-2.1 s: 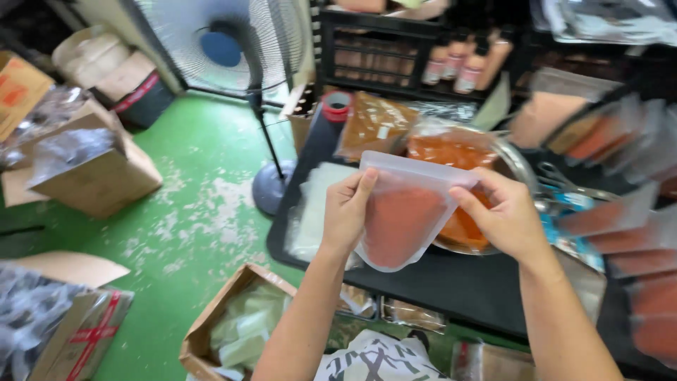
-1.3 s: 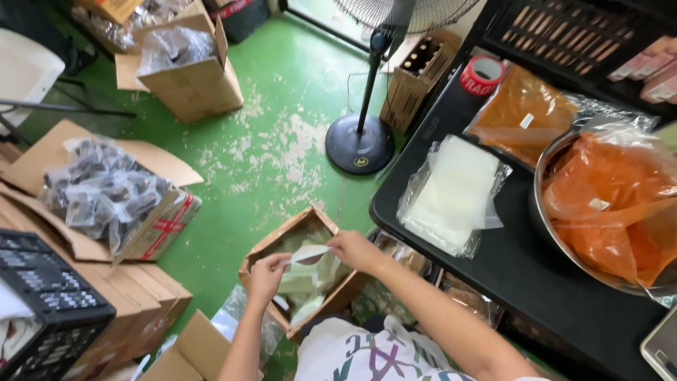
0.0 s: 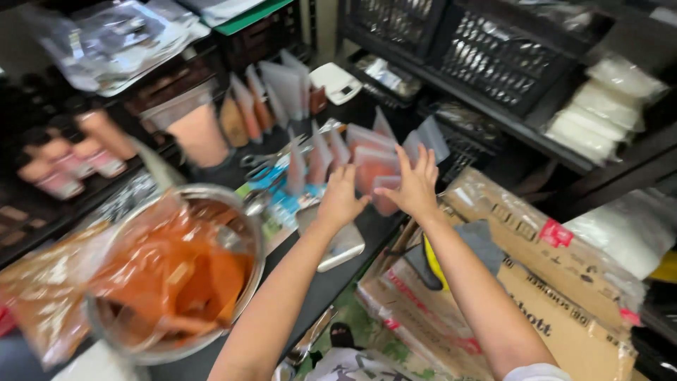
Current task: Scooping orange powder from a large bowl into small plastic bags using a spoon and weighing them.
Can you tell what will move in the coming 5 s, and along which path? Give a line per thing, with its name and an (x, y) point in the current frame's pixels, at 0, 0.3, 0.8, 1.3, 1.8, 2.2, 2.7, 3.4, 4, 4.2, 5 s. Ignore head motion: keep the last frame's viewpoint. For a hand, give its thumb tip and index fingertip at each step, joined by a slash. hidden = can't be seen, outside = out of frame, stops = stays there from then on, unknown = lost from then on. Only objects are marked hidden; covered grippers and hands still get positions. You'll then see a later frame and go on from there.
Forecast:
larger bunch of filled powder pouches: (381, 169) (394, 174) (383, 186) (401, 137) (139, 230) outside outside hidden hidden hidden hidden
smaller bunch of filled powder pouches: (315, 159) (315, 159) (315, 159) (315, 159) (315, 159) (315, 159) (315, 159) (315, 159) (324, 155) (324, 158) outside
left hand: (369, 199)/(358, 167) (388, 186)/(400, 135) (379, 151)/(384, 157) (399, 96)/(401, 104) outside/(21, 251) outside outside (59, 370)/(67, 342) (311, 145)/(318, 133) (313, 145)/(317, 146) outside
right hand: (377, 191)/(398, 147) (398, 178)/(418, 128) (401, 167)/(403, 163) (430, 128)/(433, 124) (115, 218)/(128, 216) outside outside outside (319, 153)/(333, 127) (339, 152)/(342, 151) outside

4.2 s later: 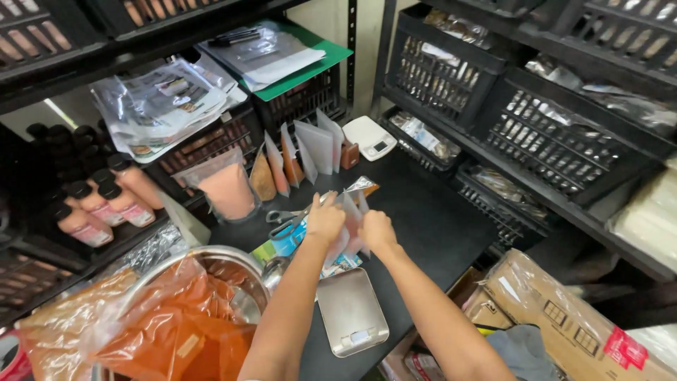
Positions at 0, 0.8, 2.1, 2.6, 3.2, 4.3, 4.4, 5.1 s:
smaller bunch of filled powder pouches: (347, 226) outside outside stops
left hand: (336, 218)/(340, 218) outside outside outside outside outside outside outside
right hand: (363, 228)/(366, 226) outside outside outside outside outside outside outside

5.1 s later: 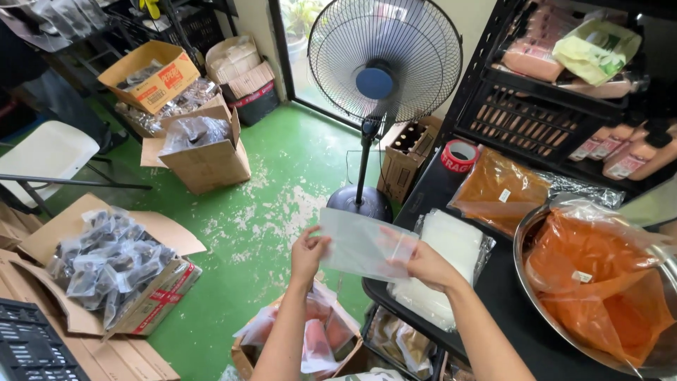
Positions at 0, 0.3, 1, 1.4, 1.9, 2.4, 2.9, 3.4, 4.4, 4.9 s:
frosted zip pouch: (366, 244) (367, 246) (368, 244) (375, 246) (384, 251) (396, 252) (395, 254) (394, 250) (397, 252) (428, 251)
left hand: (330, 238)/(321, 227) (326, 236)/(318, 229) (323, 238)/(319, 233) (323, 238)/(332, 240) (341, 245)/(342, 245) (364, 244)/(366, 242) (351, 250)/(348, 245) (344, 237)/(351, 247) (444, 273)/(449, 233) (473, 276)/(468, 220)
right hand: (385, 263)/(382, 231) (382, 263)/(380, 232) (385, 257)/(382, 229) (399, 251)/(391, 231) (408, 259)/(399, 235) (408, 260)/(402, 235) (422, 266)/(412, 237) (425, 261)/(415, 241) (524, 278)/(523, 275) (517, 251)/(518, 247)

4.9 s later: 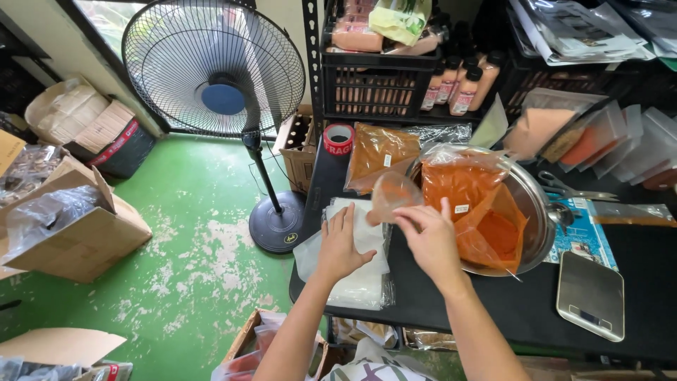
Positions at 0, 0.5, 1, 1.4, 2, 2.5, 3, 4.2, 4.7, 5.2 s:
frosted zip pouch: (328, 249) (386, 235) (439, 250) (443, 254) (434, 247) (440, 239) (445, 237) (439, 253) stops
clear plastic funnel: (394, 197) (402, 205) (460, 222) (465, 225) (454, 218) (459, 213) (465, 215) (447, 225) stops
metal spoon: (512, 274) (514, 265) (516, 255) (530, 248) (521, 252) (543, 239) (566, 220) (530, 241) (523, 240) (552, 229)
left hand: (375, 253)/(352, 204) (402, 245)/(375, 196) (453, 263)/(431, 210) (458, 266)/(437, 214) (450, 259)/(428, 210) (448, 247)/(435, 201) (448, 249)/(442, 203) (457, 252)/(421, 215) stops
right hand: (395, 219)/(394, 216) (488, 260)/(514, 232) (520, 255)/(520, 252) (532, 244)/(530, 239) (556, 255)/(547, 257) (593, 239)/(590, 241) (622, 212)/(619, 214) (552, 259)/(545, 258) (538, 258)/(528, 259) (564, 228)/(560, 231)

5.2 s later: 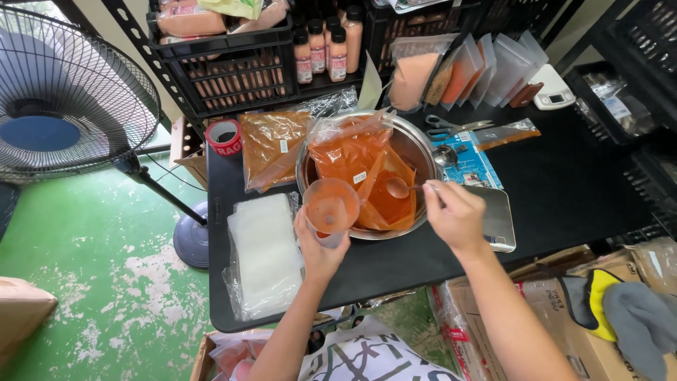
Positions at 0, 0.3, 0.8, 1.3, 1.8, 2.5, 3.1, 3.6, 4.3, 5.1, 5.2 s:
frosted zip pouch: (329, 238) (330, 240) (324, 238) (327, 233) (334, 230) (317, 249) (313, 251) (321, 247) (340, 259) stops
clear plastic funnel: (331, 206) (330, 207) (329, 205) (334, 203) (342, 200) (316, 217) (314, 220) (321, 215) (339, 229) stops
metal spoon: (414, 188) (405, 197) (413, 200) (429, 188) (418, 159) (352, 202) (354, 201) (357, 227) (368, 245) (399, 186) (399, 191)
left hand: (346, 230)/(302, 206) (347, 231)/(302, 206) (339, 231)/(300, 203) (341, 230)/(305, 199) (350, 233)/(312, 197) (332, 243)/(280, 217) (329, 244)/(279, 217) (337, 239)/(290, 212) (355, 254)/(311, 221) stops
right hand: (425, 183)/(423, 187) (410, 193)/(410, 194) (446, 190)/(445, 190) (470, 174)/(471, 175) (468, 133)/(470, 135) (393, 182)/(381, 185) (402, 190)/(393, 191) (390, 241)/(385, 233) (388, 262)/(379, 255) (402, 189)/(401, 188) (400, 193)/(400, 193)

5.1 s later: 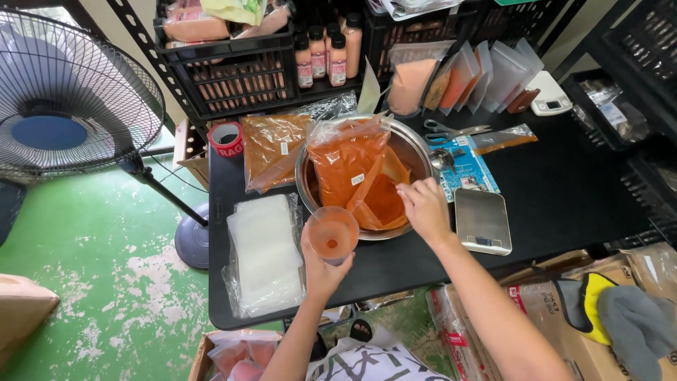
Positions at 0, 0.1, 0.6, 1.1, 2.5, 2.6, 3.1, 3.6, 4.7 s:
metal spoon: (396, 188) (395, 193) (410, 198) (426, 188) (364, 242) (368, 241) (368, 241) (424, 185) (421, 198)
right hand: (399, 191)/(398, 190) (397, 195)/(396, 195) (441, 186)/(438, 184) (468, 169)/(468, 168) (381, 245)/(376, 245) (390, 247)/(383, 245) (387, 253)/(382, 252) (456, 189)/(450, 188) (464, 188)/(464, 187)

